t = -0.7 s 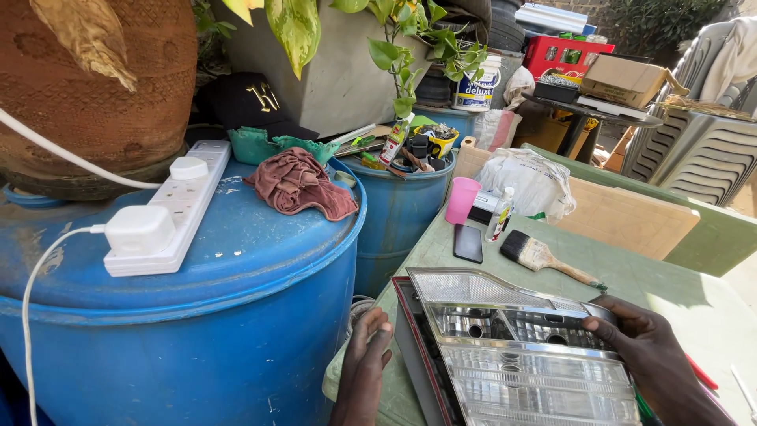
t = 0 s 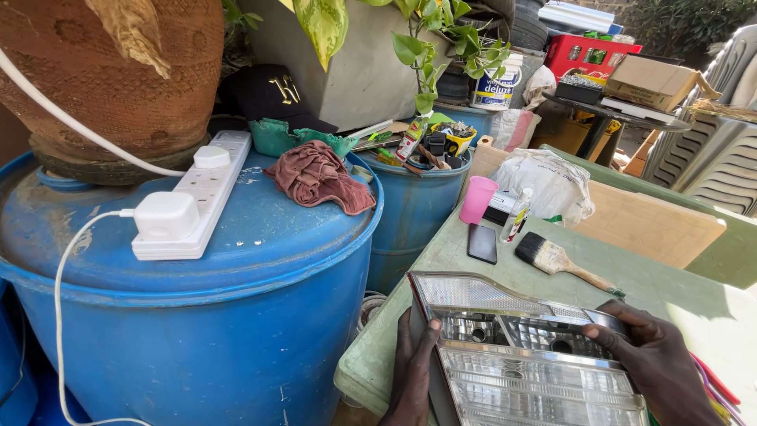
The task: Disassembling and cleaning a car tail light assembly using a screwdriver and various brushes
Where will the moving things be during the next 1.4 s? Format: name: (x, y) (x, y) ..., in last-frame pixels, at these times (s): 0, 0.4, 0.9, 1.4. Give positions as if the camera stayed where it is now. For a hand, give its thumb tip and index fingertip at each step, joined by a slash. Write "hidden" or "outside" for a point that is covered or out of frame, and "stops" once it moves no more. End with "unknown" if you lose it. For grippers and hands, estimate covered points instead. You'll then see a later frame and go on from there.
left hand: (432, 320)/(408, 298) (443, 327)/(417, 303) stops
right hand: (585, 329)/(593, 336) (582, 329)/(585, 329) (585, 326)/(588, 308) (613, 362)/(616, 326)

